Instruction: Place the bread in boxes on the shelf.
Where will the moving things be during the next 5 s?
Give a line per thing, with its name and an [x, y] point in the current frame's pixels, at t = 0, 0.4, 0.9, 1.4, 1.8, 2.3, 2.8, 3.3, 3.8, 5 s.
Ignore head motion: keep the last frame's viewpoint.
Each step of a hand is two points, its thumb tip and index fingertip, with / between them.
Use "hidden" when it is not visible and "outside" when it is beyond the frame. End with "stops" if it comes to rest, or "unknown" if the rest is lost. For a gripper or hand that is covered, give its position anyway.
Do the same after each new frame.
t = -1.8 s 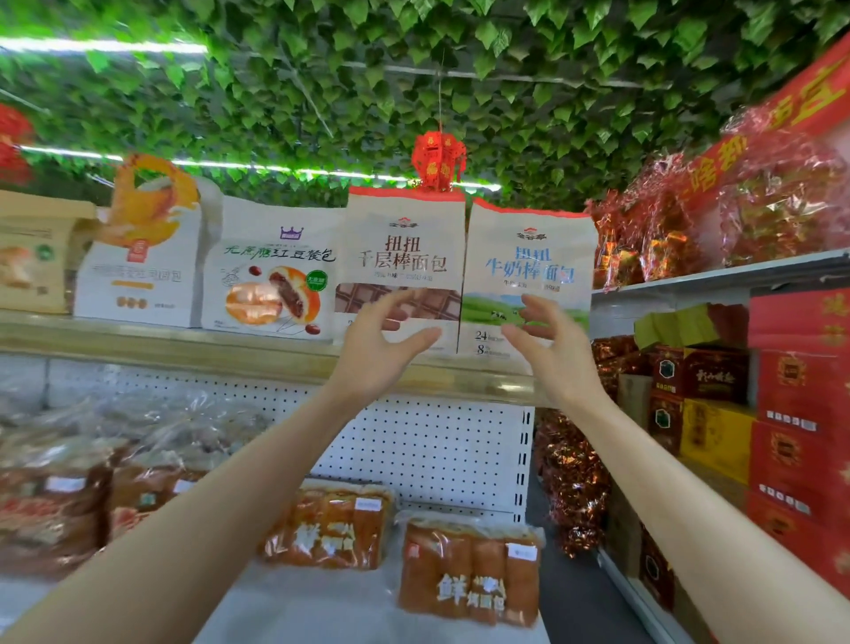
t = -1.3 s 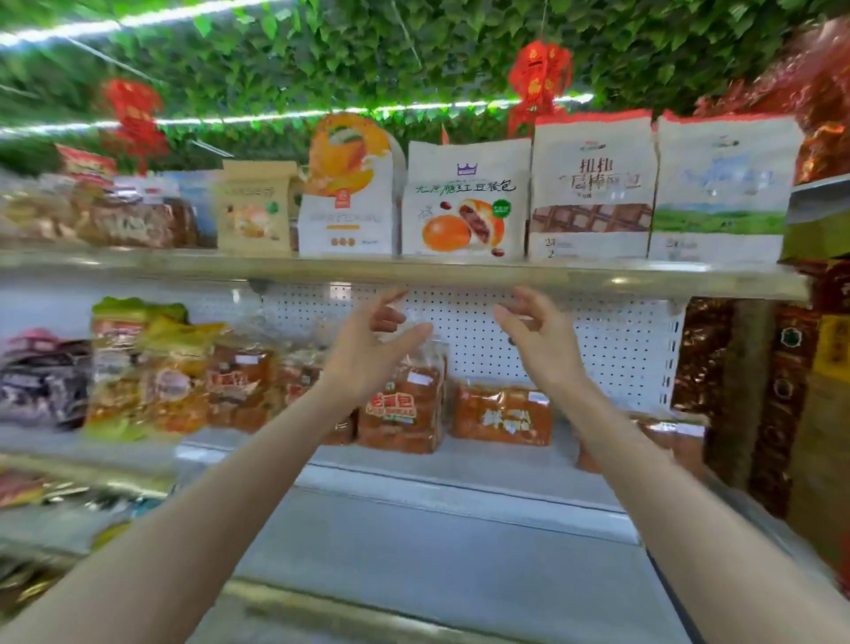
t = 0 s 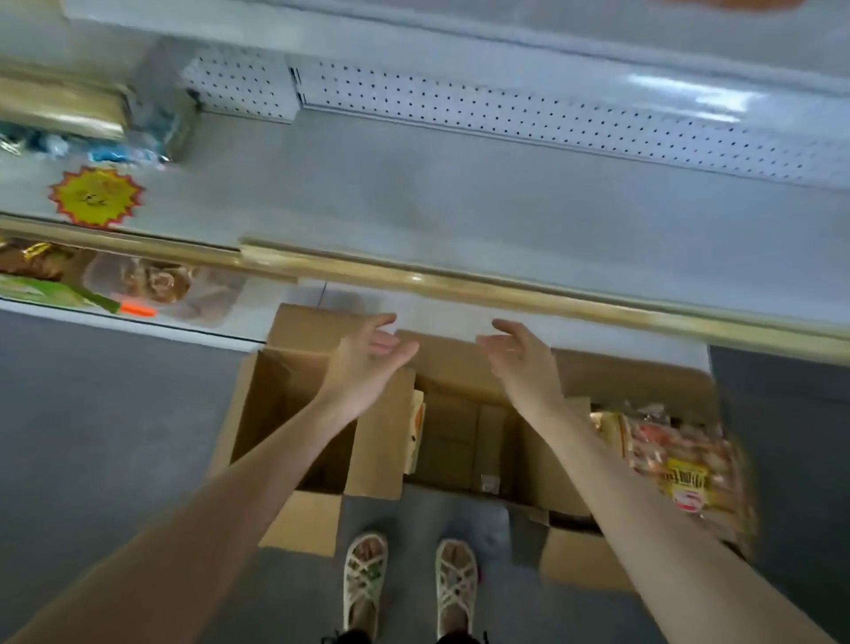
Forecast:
tan red bean bread bag: [414, 432] [414, 432] [414, 432] [414, 432] [414, 432] [414, 432] [426, 435] [456, 437] [433, 426] hidden
left hand: [418, 340]/[399, 314] [389, 396]/[379, 382] [391, 423]/[382, 417] [430, 448]/[417, 453] [428, 455]/[408, 473] [420, 450]/[402, 466] [427, 462]/[415, 469] [440, 470]/[442, 474] [388, 467]/[391, 476] unknown
right hand: [477, 332]/[487, 317] [435, 396]/[449, 388] [428, 407]/[438, 404] [446, 416]/[449, 405] [436, 419]/[436, 399] [423, 414]/[423, 384] [436, 416]/[435, 398] [473, 406]/[477, 402] [458, 376]/[471, 373] unknown

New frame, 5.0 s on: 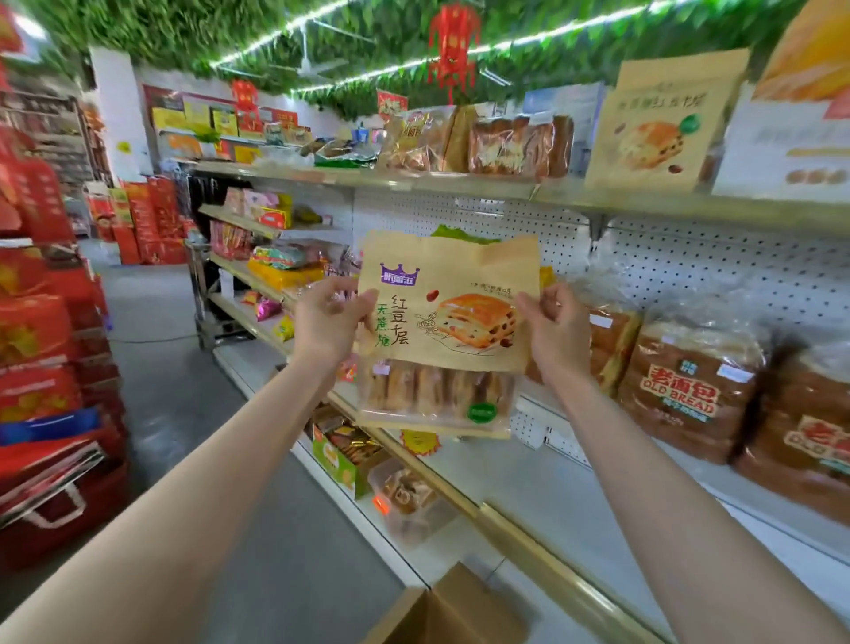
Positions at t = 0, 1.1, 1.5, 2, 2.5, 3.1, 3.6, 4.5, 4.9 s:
tan red bean bread bag: [445, 332] [521, 233] [484, 216] [481, 208] [497, 208] [515, 216] [517, 205] [514, 175] [514, 145]
left hand: [374, 293]/[363, 291] [481, 206]/[472, 195] [472, 198]/[460, 186] [469, 199]/[494, 183] [487, 210]/[500, 178] [479, 167]/[510, 171] [487, 190]/[507, 200] [483, 154]/[477, 157] [479, 127]/[470, 126]
right hand: [517, 288]/[526, 300] [621, 171]/[623, 176] [484, 175]/[539, 163] [459, 152]/[560, 145] [507, 155]/[529, 149] [546, 144]/[539, 147] [537, 123]/[574, 121] [542, 137]/[598, 107] [561, 107]/[565, 124]

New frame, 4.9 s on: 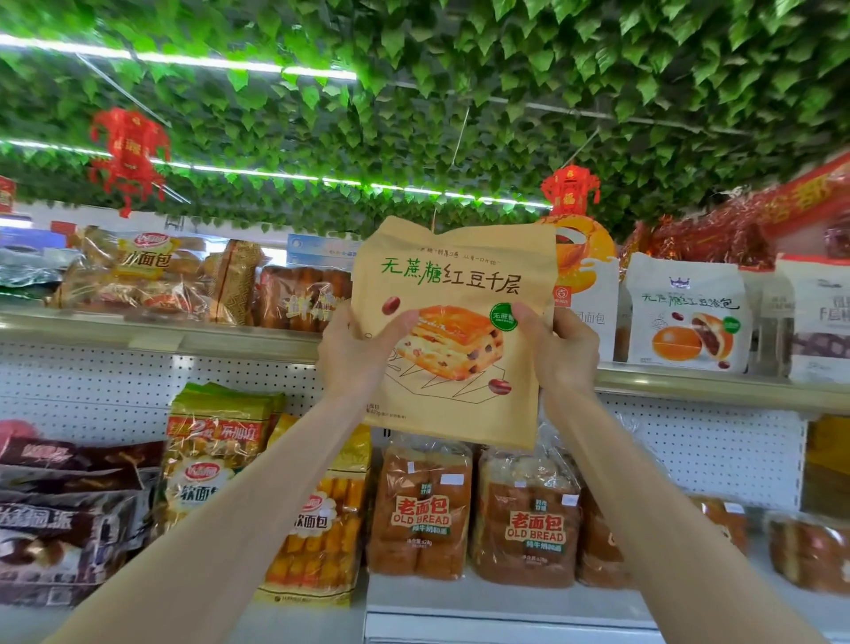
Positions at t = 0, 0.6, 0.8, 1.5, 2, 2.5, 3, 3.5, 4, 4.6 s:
tan red bean bread bag: [452, 332] [481, 274] [479, 268] [461, 275] [461, 292] [460, 294] [456, 296] stops
left hand: [413, 309]/[379, 301] [451, 283]/[424, 250] [452, 283]/[436, 247] [434, 291]/[420, 264] [434, 309]/[419, 279] [424, 317]/[415, 263] [419, 317]/[411, 265] [418, 318]/[409, 268] stops
right hand: [514, 304]/[522, 321] [510, 281]/[533, 257] [507, 275]/[533, 253] [479, 293]/[497, 269] [483, 308]/[499, 289] [484, 318]/[508, 272] [483, 322]/[506, 273] [481, 322]/[502, 276] stops

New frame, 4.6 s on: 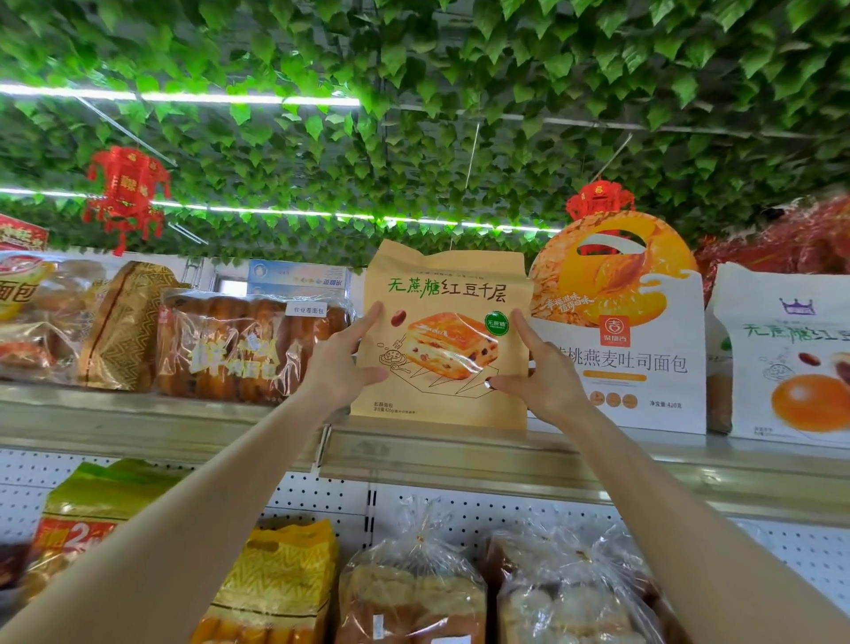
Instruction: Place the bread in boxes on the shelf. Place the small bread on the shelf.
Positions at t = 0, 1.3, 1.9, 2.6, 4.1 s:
left hand: [385, 372]/[373, 299] [575, 475]/[531, 399] unknown
right hand: [486, 376]/[515, 304] [788, 457]/[801, 397] unknown

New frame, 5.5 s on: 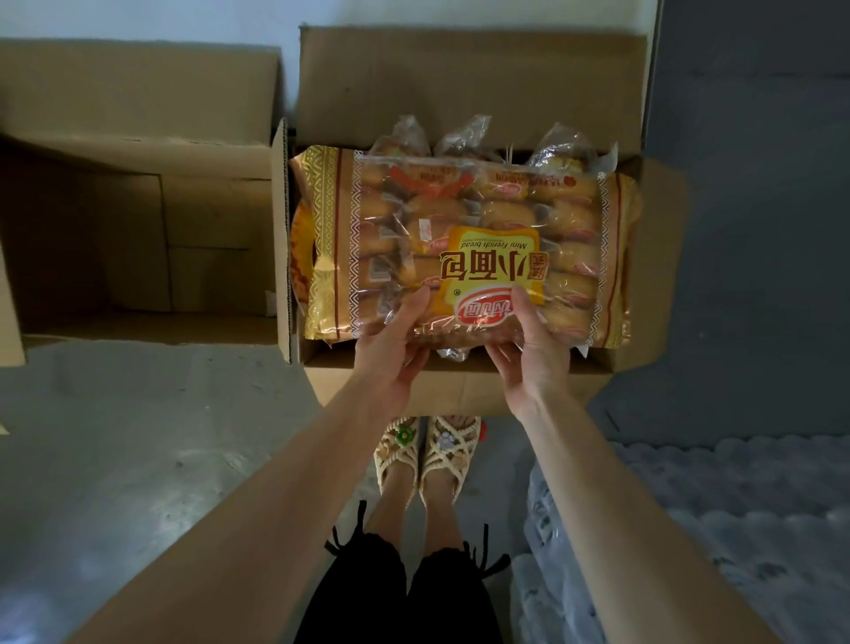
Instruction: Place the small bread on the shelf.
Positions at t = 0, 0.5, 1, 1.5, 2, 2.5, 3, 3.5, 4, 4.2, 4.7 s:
clear and gold pack of mini French bread: [462, 248] [470, 254] outside hidden hidden hidden hidden hidden hidden hidden hidden
left hand: [436, 294]/[420, 296] [413, 339]/[413, 324] unknown
right hand: [506, 289]/[514, 298] [519, 333]/[538, 317] unknown

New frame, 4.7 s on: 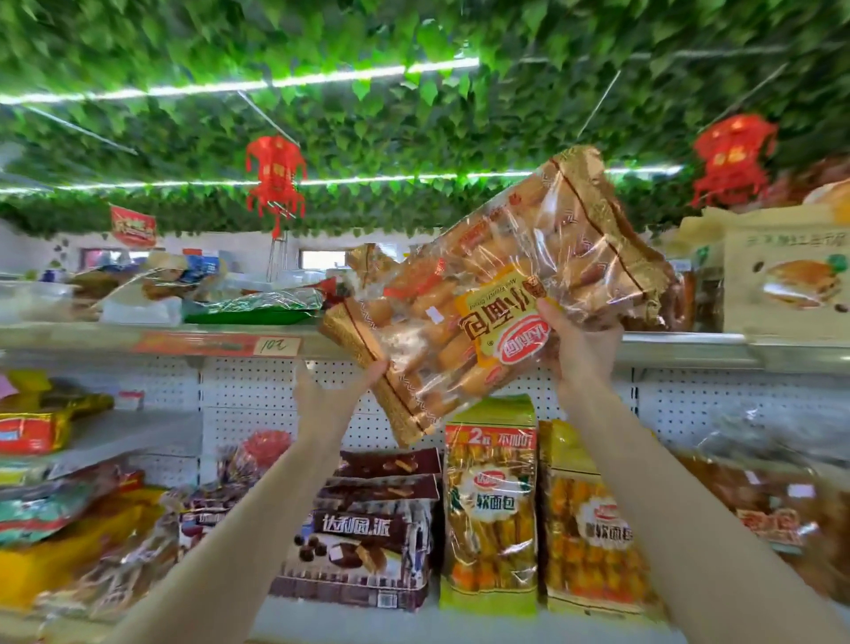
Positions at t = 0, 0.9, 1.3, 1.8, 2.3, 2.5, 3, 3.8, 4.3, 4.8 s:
clear and gold pack of mini French bread: [491, 295] [419, 335] [413, 333] [421, 357] [416, 327] [408, 309] [403, 282] [434, 268] [436, 278] [434, 279]
left hand: [378, 347]/[306, 353] [394, 306]/[381, 302] [389, 306]/[308, 294] [385, 312]/[332, 257] [368, 285]/[327, 268] [359, 272]/[313, 262] [345, 262]/[309, 257] [388, 276]/[360, 247] [391, 287]/[345, 250] [386, 297]/[345, 244]
right hand: [532, 299]/[578, 308] [451, 325]/[484, 309] [453, 337]/[482, 314] [459, 351]/[468, 321] [441, 311]/[484, 265] [451, 309]/[525, 238] [451, 302]/[532, 262] [481, 276]/[537, 236] [483, 291]/[543, 250] [477, 299]/[528, 235]

